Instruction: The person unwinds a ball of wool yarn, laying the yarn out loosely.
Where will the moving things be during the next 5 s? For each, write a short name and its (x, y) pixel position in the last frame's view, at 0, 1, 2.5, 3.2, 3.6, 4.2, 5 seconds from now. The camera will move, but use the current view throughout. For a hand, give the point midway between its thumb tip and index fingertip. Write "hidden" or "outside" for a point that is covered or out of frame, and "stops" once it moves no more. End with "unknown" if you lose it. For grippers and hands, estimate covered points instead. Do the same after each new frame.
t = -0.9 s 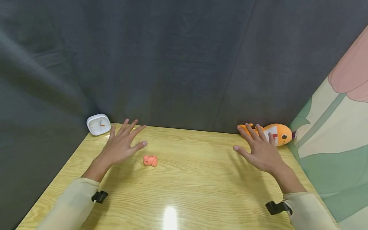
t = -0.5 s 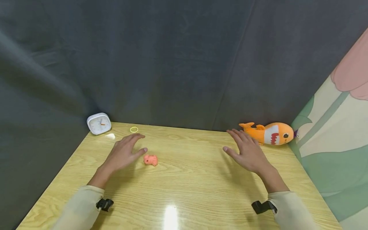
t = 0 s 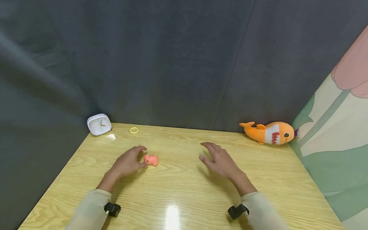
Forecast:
coral pink yarn ball: (151, 160) (155, 158) (178, 156) (177, 154) (175, 150) (170, 150) (167, 149)
left hand: (151, 157) (156, 161) (179, 159) (177, 156) (176, 153) (170, 152) (167, 151)
right hand: (204, 150) (175, 153) (186, 154) (200, 156) (206, 156) (221, 150) (237, 145)

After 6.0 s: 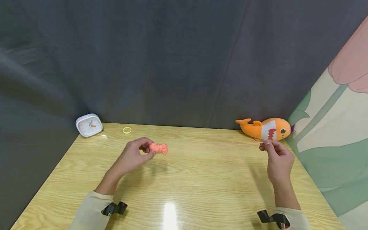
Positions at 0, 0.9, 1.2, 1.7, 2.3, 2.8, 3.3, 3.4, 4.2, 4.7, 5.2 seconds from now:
right hand: (269, 140) (291, 142) (298, 147) (302, 152) (293, 148) (229, 144) (184, 156) (178, 159) (178, 165) (200, 151) (217, 145)

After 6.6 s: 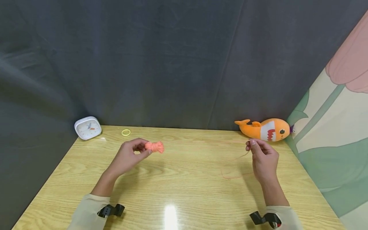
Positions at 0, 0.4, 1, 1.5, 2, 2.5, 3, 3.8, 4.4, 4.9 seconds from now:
right hand: (255, 140) (263, 139) (276, 138) (287, 139) (300, 143) (294, 144) (291, 142) (228, 140) (194, 146) (180, 157)

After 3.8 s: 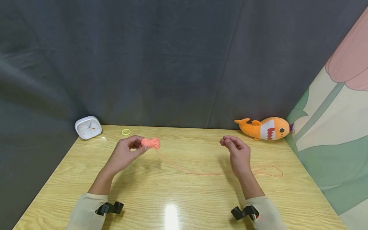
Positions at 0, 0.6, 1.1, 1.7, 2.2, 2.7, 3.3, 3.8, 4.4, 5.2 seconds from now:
right hand: (228, 138) (194, 145) (180, 156) (174, 165) (195, 154) (212, 148) (233, 147) (239, 146) (254, 142) (271, 140)

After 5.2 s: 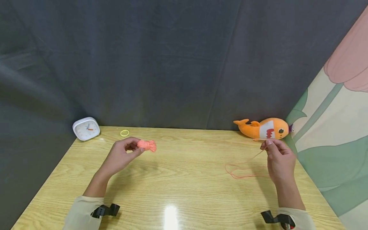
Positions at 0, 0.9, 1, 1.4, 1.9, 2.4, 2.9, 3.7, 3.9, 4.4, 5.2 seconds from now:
coral pink yarn ball: (147, 146) (144, 144) (144, 143) (143, 143) (140, 142) stops
left hand: (148, 148) (145, 145) (146, 146) (144, 145) (141, 143) stops
right hand: (271, 140) (285, 139) (287, 139) (295, 140) (303, 141) (302, 141) (291, 139) (210, 142) (197, 144) (173, 153) (166, 161)

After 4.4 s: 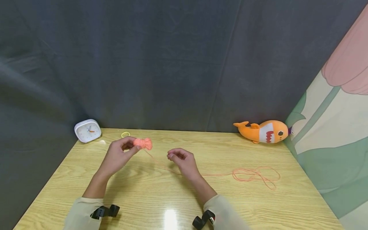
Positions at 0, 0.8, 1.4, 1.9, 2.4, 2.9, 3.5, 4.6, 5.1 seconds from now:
right hand: (173, 154) (167, 163) (185, 154) (195, 149) (209, 145) (221, 145) (233, 141) (256, 135) (266, 133)

